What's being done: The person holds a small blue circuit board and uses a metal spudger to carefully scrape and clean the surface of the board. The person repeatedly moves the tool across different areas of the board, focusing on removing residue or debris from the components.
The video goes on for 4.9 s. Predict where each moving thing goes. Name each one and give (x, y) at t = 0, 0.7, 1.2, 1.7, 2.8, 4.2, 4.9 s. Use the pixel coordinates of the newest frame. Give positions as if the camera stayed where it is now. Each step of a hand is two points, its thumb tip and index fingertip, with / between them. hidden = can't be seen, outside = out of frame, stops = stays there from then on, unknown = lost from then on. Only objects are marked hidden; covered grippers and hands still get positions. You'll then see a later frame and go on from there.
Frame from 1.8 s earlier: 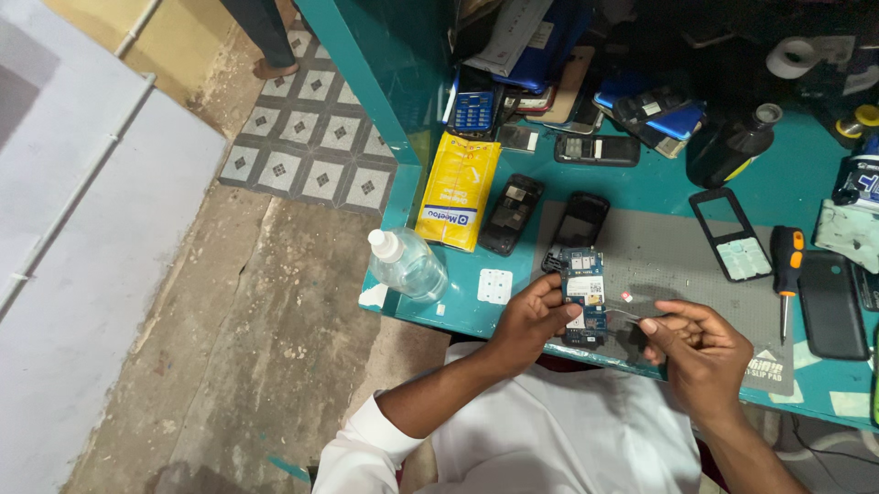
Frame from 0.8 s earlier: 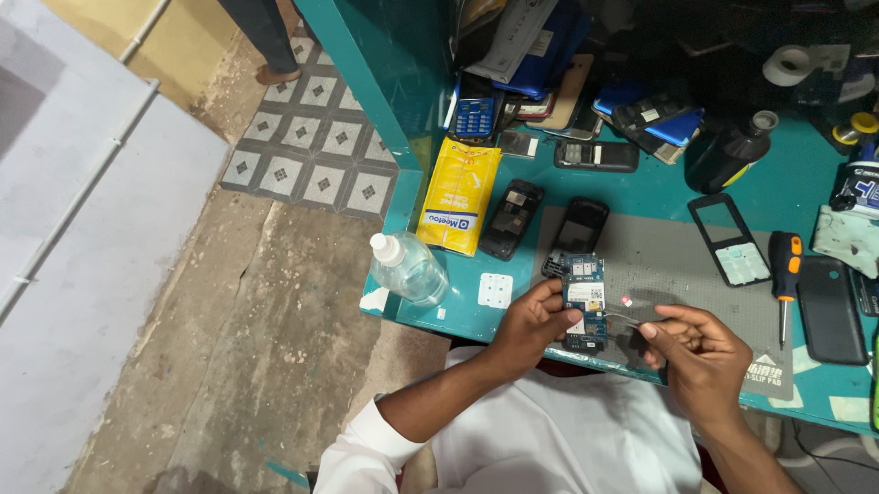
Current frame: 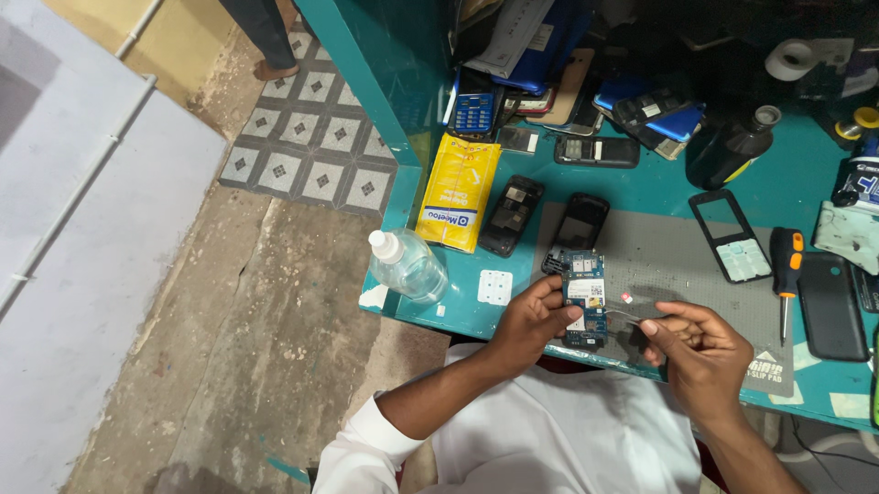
small blue circuit board: (584, 298) (584, 298) (583, 301) (583, 300) (586, 305) (585, 311) (593, 317)
thin metal spudger: (632, 318) (632, 318) (631, 321) (631, 322) (633, 323) (630, 344) (618, 346)
left hand: (577, 309)/(582, 282) (578, 311)/(583, 281) (577, 313)/(581, 284) (576, 313)/(581, 286) (579, 316)/(582, 288) (578, 324)/(580, 295) (583, 332)/(587, 301)
right hand: (653, 328)/(659, 307) (653, 330)/(659, 309) (652, 330)/(659, 310) (651, 331)/(658, 312) (654, 332)/(662, 323) (650, 348)/(658, 290) (636, 345)/(645, 312)

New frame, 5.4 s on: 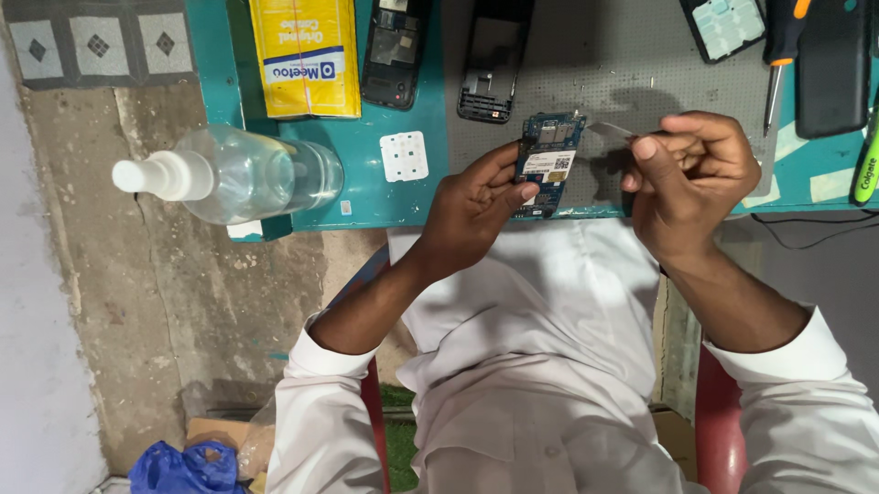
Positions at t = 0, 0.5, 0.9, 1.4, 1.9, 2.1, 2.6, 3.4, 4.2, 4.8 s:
small blue circuit board: (548, 166) (549, 169) (550, 171) (550, 172) (549, 165) (541, 159) (527, 147) stops
thin metal spudger: (621, 132) (617, 133) (618, 134) (618, 133) (610, 143) (600, 155) (576, 172) (542, 191) (538, 188) (550, 184)
left hand: (531, 190)/(539, 142) (532, 194)/(538, 145) (533, 196)/(537, 147) (533, 197)/(536, 147) (531, 193)/(536, 141) (527, 185)/(529, 132) (517, 176)/(514, 123) (512, 174)/(512, 123) (517, 176)/(513, 118) (518, 176)/(517, 116)
right hand: (644, 141)/(663, 133) (640, 142)/(656, 138) (640, 140)/(652, 143) (639, 142)/(652, 145) (635, 147)/(650, 150) (625, 154)/(641, 154) (597, 174)/(616, 173) (545, 204)/(543, 220) (534, 213)/(532, 210) (551, 195)/(563, 210)

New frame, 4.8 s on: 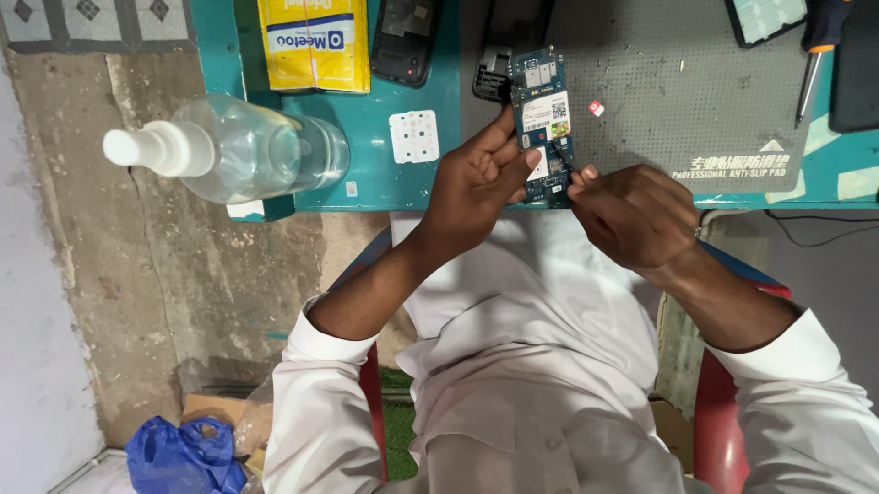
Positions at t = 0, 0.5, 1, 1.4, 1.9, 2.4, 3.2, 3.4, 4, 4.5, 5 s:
small blue circuit board: (544, 126) (545, 126) (553, 127) (563, 132) (567, 140) (565, 141) (562, 137) (562, 135) (546, 118) (546, 113) (556, 122)
thin metal spudger: (569, 167) (564, 170) (581, 164) (616, 117) (623, 123) (625, 124) (621, 123) (620, 121) (608, 136) (586, 158) (580, 157)
left hand: (536, 158)/(537, 93) (537, 158)/(531, 92) (541, 164)/(532, 95) (540, 167)/(541, 103) (538, 168)/(541, 113) (538, 169)/(543, 115) (535, 165)/(537, 109) (535, 165)/(539, 107) (528, 151)/(529, 93) (515, 144)/(524, 93) (520, 150)/(537, 104)
right hand: (569, 179)/(581, 196) (565, 180)/(574, 204) (595, 166)/(608, 162) (639, 127)/(669, 124) (648, 126)/(684, 127) (650, 126)/(686, 128) (645, 127)/(679, 127) (645, 128)/(679, 128) (632, 143)/(674, 137) (607, 161)/(640, 140) (604, 158)/(637, 141)

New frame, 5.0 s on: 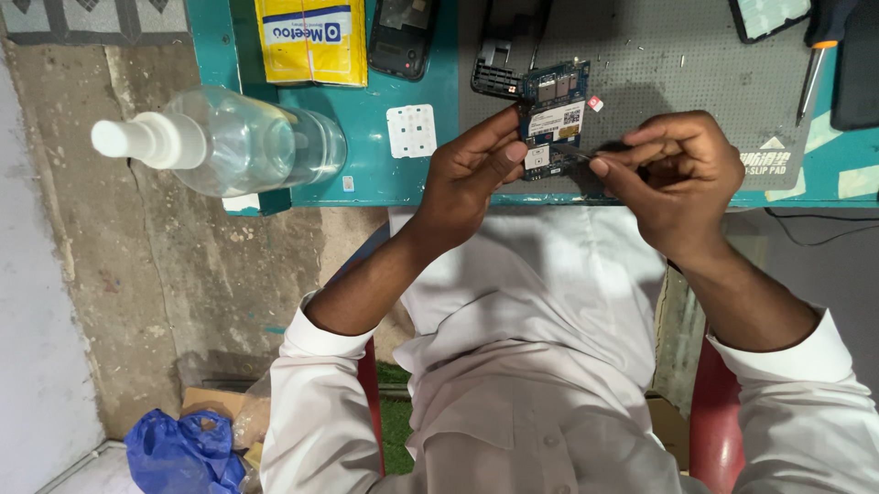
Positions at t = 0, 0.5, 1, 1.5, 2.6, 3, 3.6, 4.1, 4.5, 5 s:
small blue circuit board: (555, 121) (539, 136) (531, 140) (533, 141) (539, 138) (538, 138) (537, 136) (534, 142) (529, 146) (528, 147)
thin metal spudger: (580, 156) (570, 169) (563, 172) stops
left hand: (518, 149)/(537, 103) (519, 155)/(531, 128) (515, 144)/(525, 127) (515, 146)/(527, 130) (520, 149)/(530, 131) (520, 150)/(530, 132) (520, 148)/(530, 134) (520, 148)/(524, 142) (515, 151)/(523, 133) (513, 152)/(522, 135)
right hand: (603, 157)/(636, 140) (587, 173)/(623, 154) (579, 177)/(615, 166) (580, 179)/(614, 167) (581, 181)/(618, 165) (584, 179)/(619, 161) (586, 175)/(621, 150) (586, 168)/(620, 132) stops

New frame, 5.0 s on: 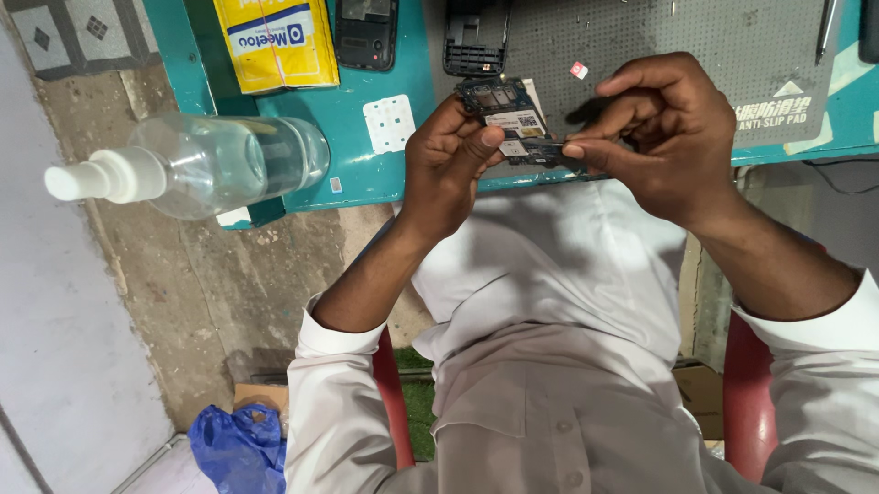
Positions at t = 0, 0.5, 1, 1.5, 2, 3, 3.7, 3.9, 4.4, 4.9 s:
small blue circuit board: (511, 121) (510, 123) (510, 120) (508, 117) (514, 118) (515, 118) (492, 85) (492, 85) (488, 88) (494, 101)
left hand: (494, 128)/(505, 108) (493, 129)/(503, 105) (492, 128)/(503, 111) (491, 125)/(502, 104) (497, 130)/(507, 112) (493, 128)/(509, 101) (475, 103)/(483, 68) (477, 104)/(486, 66) (471, 106)/(479, 69) (480, 116)/(481, 76)
right hand: (579, 140)/(612, 86) (578, 139)/(610, 89) (579, 137)/(623, 71) (574, 155)/(618, 100) (578, 148)/(615, 84) (583, 144)/(625, 76) (575, 159)/(620, 119) (576, 155)/(621, 118) (571, 152)/(609, 118) (580, 153)/(608, 101)

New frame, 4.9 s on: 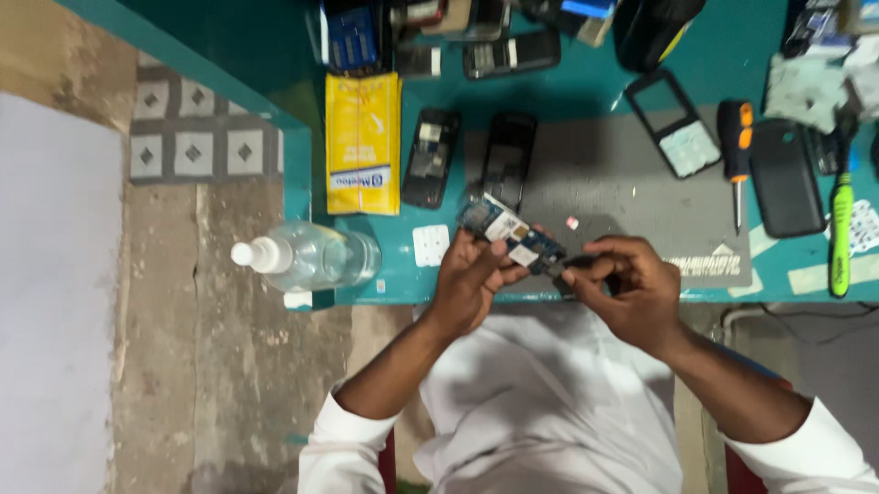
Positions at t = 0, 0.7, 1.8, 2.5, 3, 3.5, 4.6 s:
right hand: (572, 279)/(591, 245) (573, 281)/(588, 253) (579, 275)/(601, 248) (579, 274)/(600, 245) (578, 275)/(599, 246) (575, 273)/(597, 249) (562, 279)/(576, 276)

